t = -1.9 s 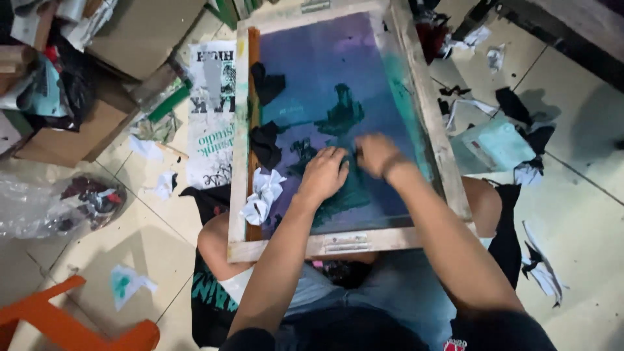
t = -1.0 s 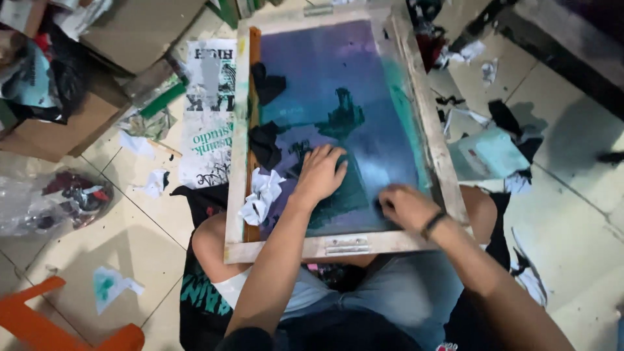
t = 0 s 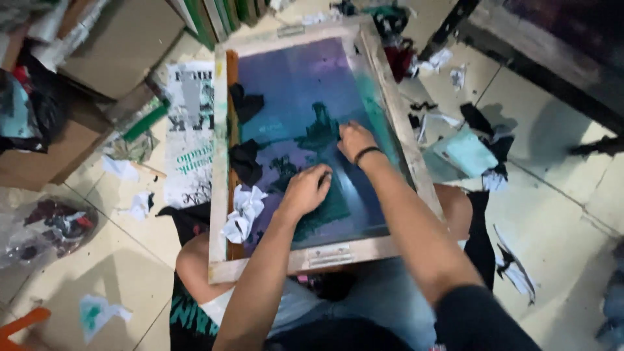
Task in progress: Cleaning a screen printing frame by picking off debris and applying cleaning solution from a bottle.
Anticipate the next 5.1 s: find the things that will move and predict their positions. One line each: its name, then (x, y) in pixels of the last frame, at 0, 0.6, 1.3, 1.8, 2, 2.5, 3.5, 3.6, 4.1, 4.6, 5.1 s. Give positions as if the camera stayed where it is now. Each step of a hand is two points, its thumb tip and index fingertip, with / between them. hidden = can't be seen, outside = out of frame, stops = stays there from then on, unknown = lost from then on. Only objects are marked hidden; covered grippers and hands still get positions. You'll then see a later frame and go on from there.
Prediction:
black cloth rag: (343, 137) (345, 131) (354, 134) (373, 152) (368, 145) (356, 140) (360, 216) (362, 217) (343, 178) (339, 135) (346, 174)
right hand: (339, 142)/(344, 140) (349, 136)/(345, 132) (359, 141)/(358, 144) (372, 153)/(367, 153) (367, 142)/(365, 145) (352, 141)/(352, 138) (361, 225)/(357, 217) (361, 226)/(358, 221) (344, 188)/(346, 176) (336, 138)/(339, 133) (346, 174)/(345, 169)

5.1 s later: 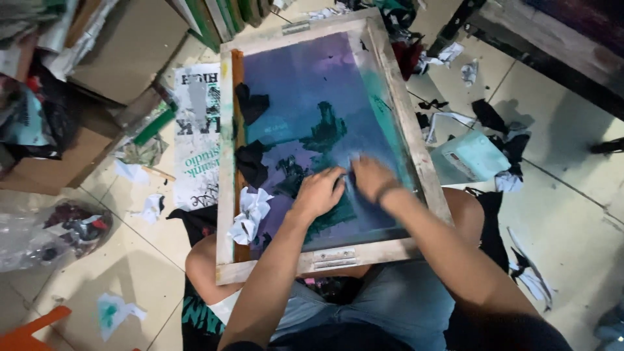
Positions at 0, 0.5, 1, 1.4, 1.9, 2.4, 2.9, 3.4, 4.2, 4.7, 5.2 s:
black cloth rag: (355, 173) (366, 213) (353, 177) (347, 161) (372, 217) (363, 198) (350, 142) (361, 167) (351, 136) (379, 221) (365, 156)
left hand: (341, 182)/(346, 172) (337, 179)/(343, 171) (331, 178)/(334, 169) (333, 179)/(337, 169) (335, 179)/(341, 168) (329, 180)/(335, 169) (341, 183)/(347, 176) (342, 179)/(349, 175) (320, 168)/(327, 164) (324, 168)/(330, 164) (311, 165)/(319, 162)
right hand: (355, 172)/(354, 167) (368, 215)/(362, 213) (357, 182)/(349, 179) (348, 159)/(343, 159) (371, 219)/(369, 218) (361, 201)/(357, 201) (352, 145)/(349, 144) (365, 164)/(360, 168) (351, 133)/(347, 133) (377, 219)/(371, 221) (370, 147)/(367, 143)

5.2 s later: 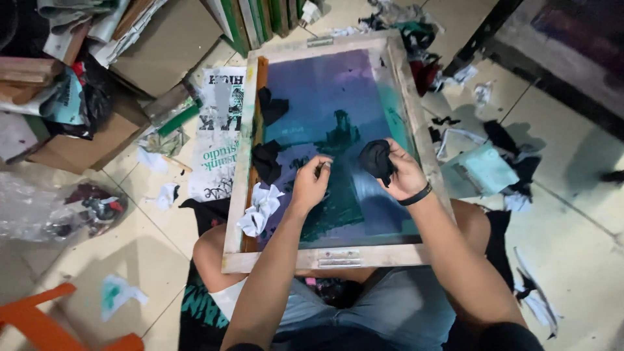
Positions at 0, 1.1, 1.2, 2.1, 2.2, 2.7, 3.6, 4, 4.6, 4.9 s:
black cloth rag: (376, 160) (388, 215) (380, 210) (378, 225) (372, 209) (374, 211) (373, 195) (397, 186) (378, 175) (376, 173)
right hand: (382, 152)/(380, 147) (387, 217)/(381, 211) (375, 212)/(371, 211) (373, 226)/(377, 227) (377, 210)/(380, 211) (375, 217)/(372, 213) (370, 197)/(372, 193) (397, 187)/(400, 185) (374, 176)/(375, 176) (376, 170)/(377, 172)

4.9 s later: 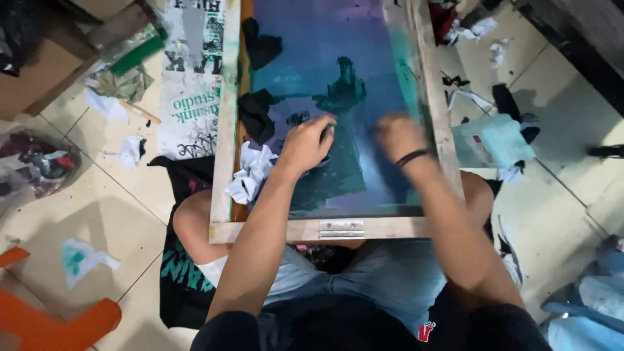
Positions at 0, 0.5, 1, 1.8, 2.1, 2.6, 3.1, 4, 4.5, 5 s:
black cloth rag: (380, 135) (370, 148) (390, 113) (366, 142) (382, 139) (388, 94) (371, 153) (377, 180) (405, 124) (377, 138)
left hand: (330, 130)/(339, 123) (350, 139)/(356, 135) (344, 131)/(352, 126) (344, 128)/(347, 124) (343, 130)/(346, 124) (335, 131)/(337, 126) (336, 131)/(343, 126) (338, 137)/(344, 131) (335, 135)/(340, 129) (348, 136)/(356, 126)
right hand: (380, 132)/(381, 133) (372, 145)/(371, 146) (385, 115)/(387, 115) (363, 142)/(364, 142) (378, 135)/(380, 140) (384, 92)/(384, 96) (368, 152)/(365, 149) (371, 175)/(364, 168) (407, 116)/(403, 112) (394, 138)/(377, 120)

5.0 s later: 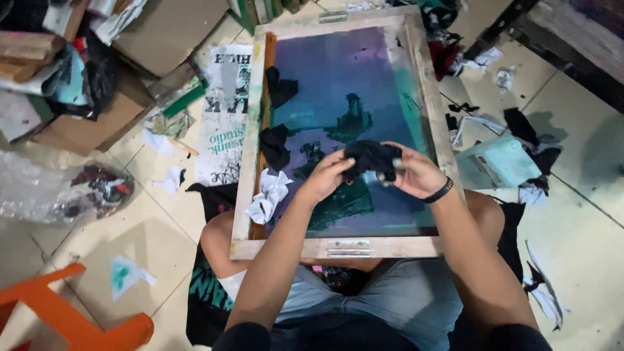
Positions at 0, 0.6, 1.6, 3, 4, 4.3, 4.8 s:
black cloth rag: (371, 159) (365, 144) (360, 156) (471, 126) stops
black cloth rag: (275, 146) (275, 146) (275, 146) (285, 143) (343, 118) (376, 133) (357, 131)
left hand: (353, 160)/(362, 151) (335, 144)/(335, 145) (354, 160)/(354, 139) (274, 172)/(264, 143) (331, 111)/(326, 108) (366, 141)/(374, 126) (315, 130)/(323, 150)
right hand: (395, 160)/(378, 145) (402, 133)/(403, 134) (366, 165)/(365, 154) (301, 132)/(295, 124) (455, 112)/(421, 102) (469, 116)/(400, 101) (397, 125)/(404, 99)

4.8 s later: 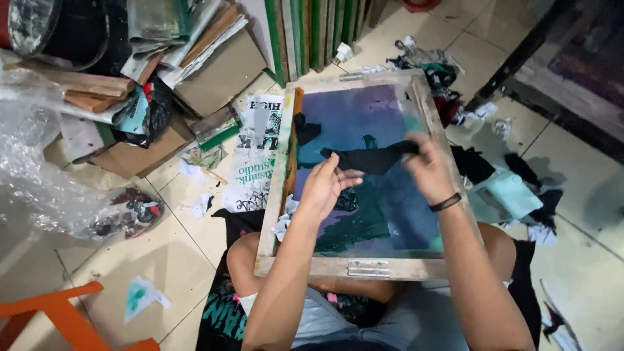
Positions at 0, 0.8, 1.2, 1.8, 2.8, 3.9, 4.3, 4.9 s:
black cloth rag: (371, 159) (376, 166) (389, 188) (393, 176) (392, 207) (408, 225) (385, 248) (386, 250)
left hand: (336, 154)/(342, 170) (362, 157)/(360, 162) (391, 176)/(382, 174) (363, 187)/(370, 181) (383, 205)/(386, 199) (372, 194)/(379, 190) (370, 194)/(376, 190) (386, 212)/(390, 205)
right hand: (405, 155)/(410, 134) (389, 149)/(386, 143) (397, 184)/(389, 170) (416, 164)/(414, 156) (389, 211)/(387, 200) (413, 233)/(408, 226) (386, 253)/(377, 249) (387, 257)/(382, 252)

